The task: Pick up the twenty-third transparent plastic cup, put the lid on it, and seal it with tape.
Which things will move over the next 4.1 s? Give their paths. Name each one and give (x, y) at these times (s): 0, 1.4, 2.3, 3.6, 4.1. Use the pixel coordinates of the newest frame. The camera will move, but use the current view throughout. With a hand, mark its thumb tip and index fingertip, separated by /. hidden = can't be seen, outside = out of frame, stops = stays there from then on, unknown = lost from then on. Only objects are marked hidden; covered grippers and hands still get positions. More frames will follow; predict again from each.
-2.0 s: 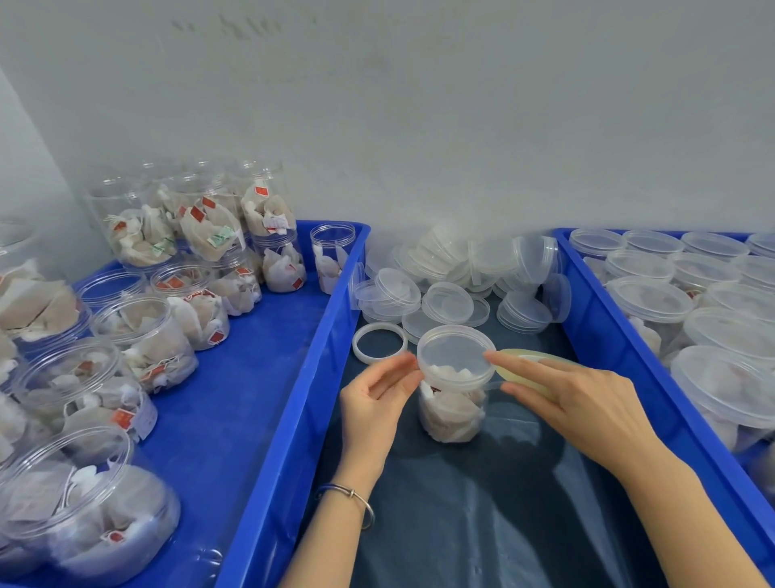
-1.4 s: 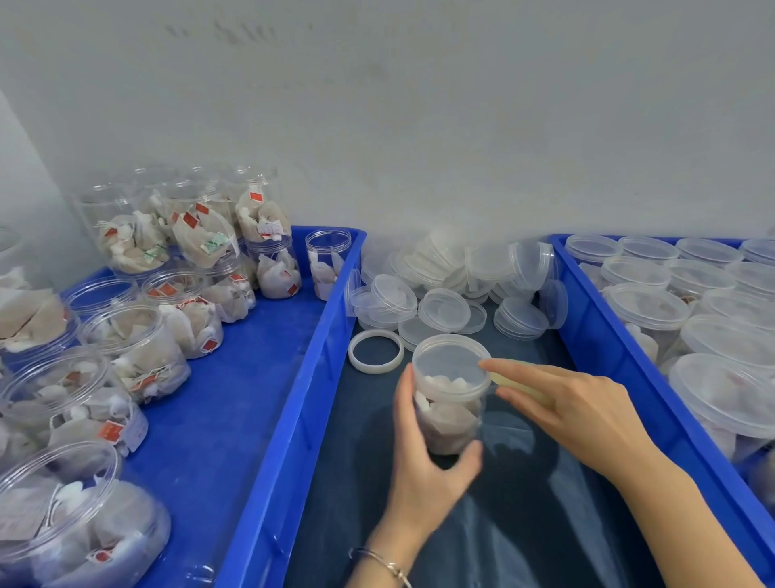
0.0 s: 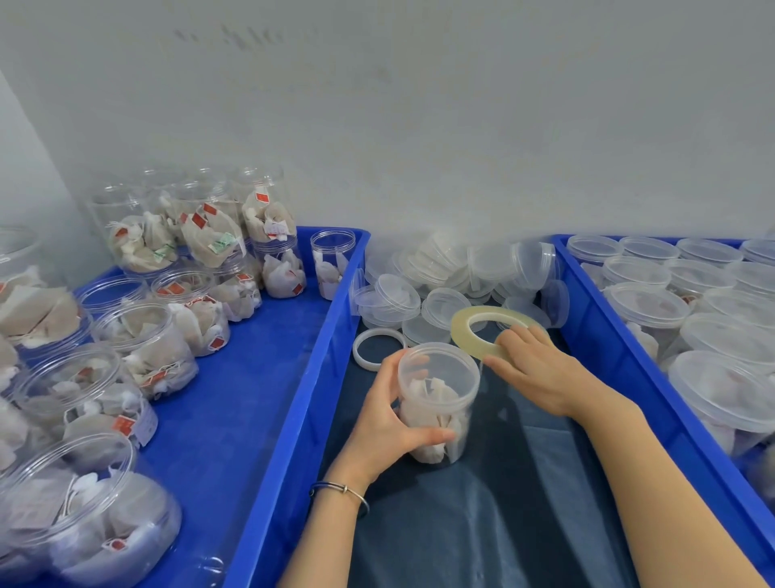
clear lidded cup of tea bags: (437, 404) (429, 391) (438, 388) (447, 368) (432, 343)
yellowish clear tape roll: (496, 333) (541, 353) (510, 346) (555, 356) (570, 384)
left hand: (450, 442)/(423, 360) (461, 401)/(421, 342) (449, 397)/(434, 327) (478, 349)/(472, 327) (460, 339)/(454, 316)
right hand: (485, 355)/(503, 363) (530, 366)/(553, 381) (484, 357)/(506, 372) (497, 359)/(519, 384) (514, 386)/(530, 409)

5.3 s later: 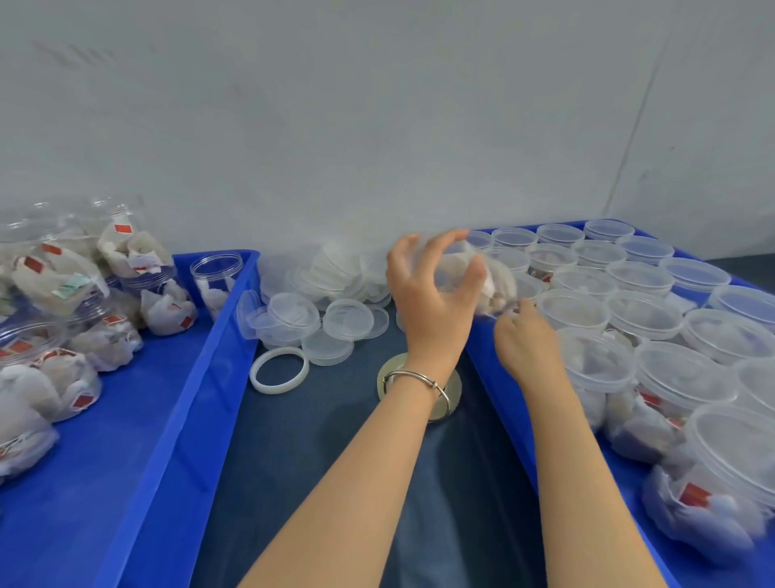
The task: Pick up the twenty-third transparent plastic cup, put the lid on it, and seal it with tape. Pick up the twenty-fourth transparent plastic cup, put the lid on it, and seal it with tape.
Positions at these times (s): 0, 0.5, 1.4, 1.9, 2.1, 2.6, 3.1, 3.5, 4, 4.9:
clear lidded cup of tea bags: (475, 281) (523, 285) (548, 314) (565, 328) (561, 323) (573, 347) (589, 374) (602, 395) (618, 421) hidden
left hand: (483, 261)/(474, 238) (554, 283)/(548, 251) (567, 291)/(583, 251) (585, 311)/(620, 272) (583, 309)/(618, 264) (582, 341)/(639, 305) unknown
right hand: (517, 319)/(520, 308) (586, 310)/(602, 301) (620, 308)/(598, 309) (601, 360)/(591, 336) (583, 399)/(590, 327) (607, 390)/(597, 323) (632, 396)/(577, 323) (583, 342)/(571, 297) (554, 326)/(568, 300) (132, 360)/(117, 355)

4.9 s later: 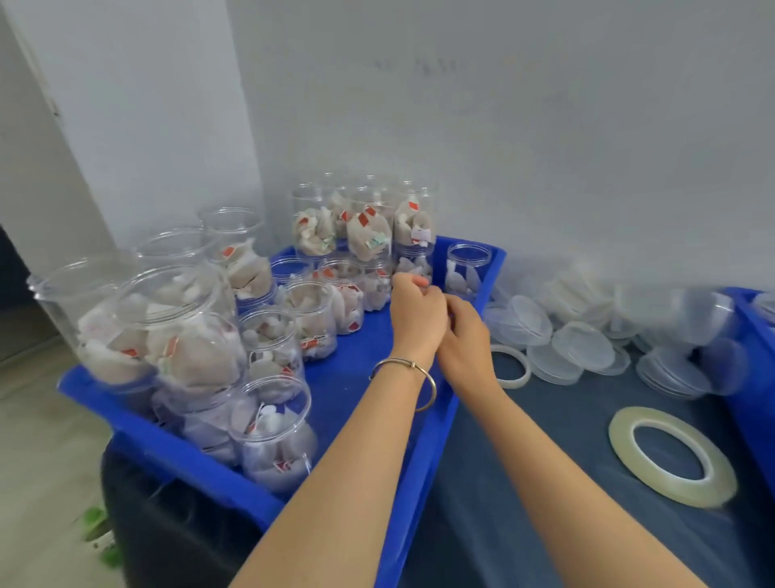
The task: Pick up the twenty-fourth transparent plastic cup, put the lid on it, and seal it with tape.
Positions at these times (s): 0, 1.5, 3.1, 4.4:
clear plastic cup of tea bags: (309, 319) (534, 320) (579, 433) hidden
round translucent plastic lid: (584, 346) (584, 346) hidden (604, 396)
left hand: (425, 291)/(425, 282) (591, 324)/(579, 330) (620, 459)/(579, 390) unknown
right hand: (434, 312)/(423, 304) (523, 389)/(555, 329) (601, 334)/(604, 307) (564, 394)/(595, 399)

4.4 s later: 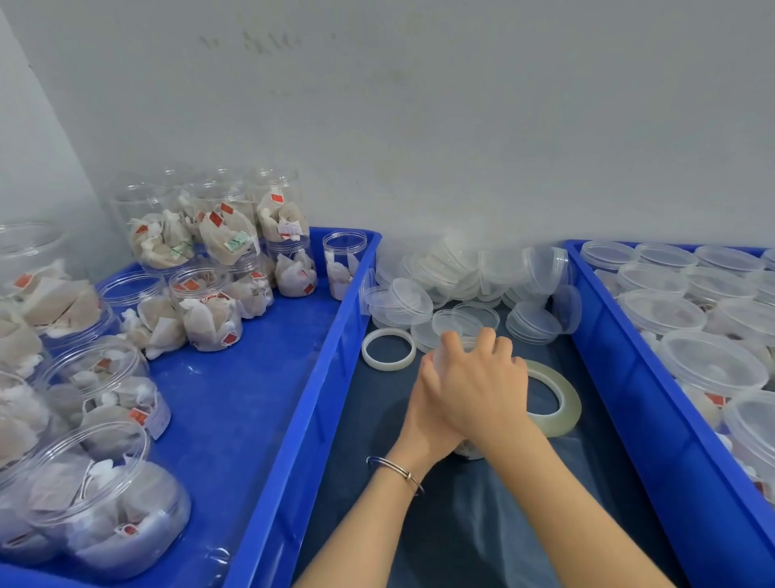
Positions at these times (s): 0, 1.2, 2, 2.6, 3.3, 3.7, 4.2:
yellowish clear tape roll: (540, 398) (540, 398) (539, 375) (530, 313) (514, 335) (540, 337) (549, 355)
clear plastic cup of tea bags: hidden (473, 421) (465, 401) stops
round translucent plastic lid: (466, 360) (466, 379) (467, 364) stops
right hand: (433, 366)/(459, 364) (435, 386)/(420, 357) (535, 387)/(539, 394) (526, 333)/(526, 330) (506, 363)/(512, 356) (520, 351)/(518, 351) (538, 363)/(548, 376)

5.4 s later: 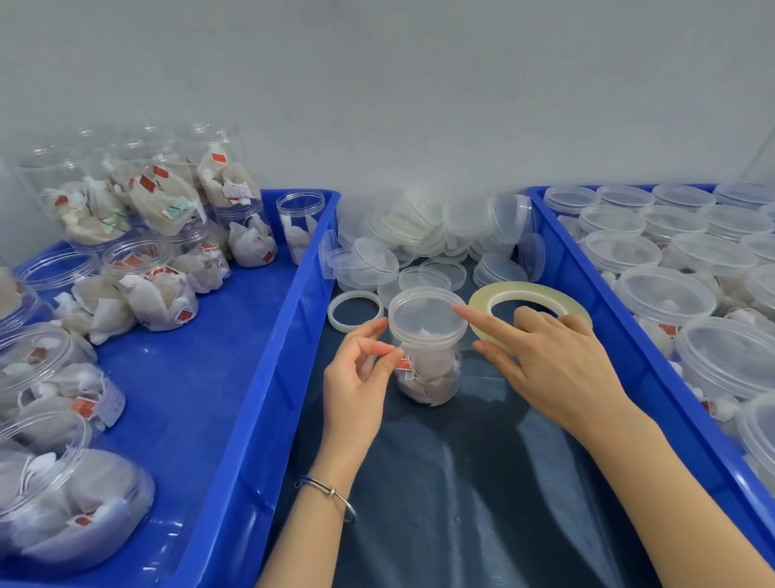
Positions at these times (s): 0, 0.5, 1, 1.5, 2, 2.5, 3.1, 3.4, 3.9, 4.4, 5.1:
yellowish clear tape roll: (528, 315) (519, 314) (512, 319) (523, 314) (459, 290) (478, 297) (509, 290) (479, 283) (472, 295) (491, 290) (484, 287)
clear plastic cup of tea bags: (427, 352) (427, 350) (432, 346) (384, 350) (418, 370) (416, 357) (398, 355) (416, 369) (414, 356) (418, 345) (418, 343)
round translucent plastic lid: (427, 316) (426, 315) (432, 312) (381, 318) (418, 336) (415, 325) (394, 320) (416, 335) (413, 323) (414, 310) (417, 306)
left hand: (398, 355)/(394, 361) (401, 341)/(396, 315) (481, 348)/(416, 307) (412, 363)/(370, 311) (434, 394)/(397, 312) (411, 378)/(384, 321) (429, 367)/(382, 307) (434, 394)/(409, 322) (418, 381)/(395, 300) (469, 320)/(397, 272) (456, 308)/(426, 277)
right hand: (482, 338)/(461, 290) (479, 332)/(454, 292) (474, 336)/(465, 291) (512, 336)/(543, 352) (447, 306)/(477, 319) (467, 320)/(483, 329) (490, 317)/(526, 325) (474, 306)/(489, 312) (463, 315)/(467, 321) (472, 316)/(478, 321) (459, 306)/(462, 299)

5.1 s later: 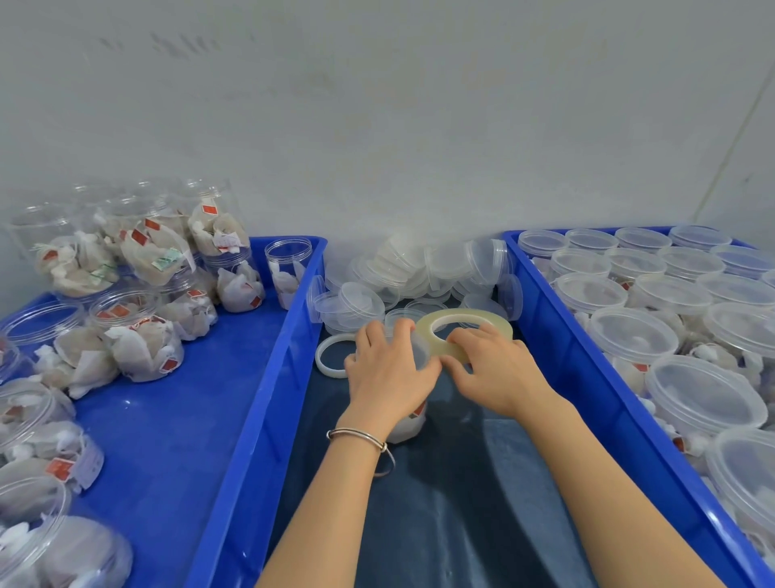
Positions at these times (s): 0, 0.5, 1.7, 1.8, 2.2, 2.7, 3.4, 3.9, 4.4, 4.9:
yellowish clear tape roll: (464, 335) (468, 336) (480, 335) (486, 342) (498, 384) (499, 393) stops
clear plastic cup of tea bags: (404, 388) (405, 388) (406, 388) (407, 389) (392, 368) (447, 311) (581, 261) (723, 276) (747, 324) (744, 356)
round translucent plastic lid: (402, 352) (401, 349) (404, 349) (404, 350) (392, 330) (434, 299) (577, 248) outside outside outside
left hand: (440, 352)/(410, 322) (448, 353)/(414, 322) (439, 349)/(412, 318) (441, 354)/(417, 323) (420, 332)/(399, 311) (462, 293)/(435, 264) (602, 287)/(574, 216) (605, 351)/(576, 291) (726, 418)/(707, 364) (698, 410)/(685, 361)
right hand: (442, 351)/(445, 343) (444, 356)/(448, 346) (446, 354)/(461, 360) (447, 352)/(465, 362) (464, 397)/(476, 413) (423, 380)/(470, 293) (564, 278)/(620, 221) (694, 261)/(736, 280) (696, 315)/outside (729, 325)/(727, 349)

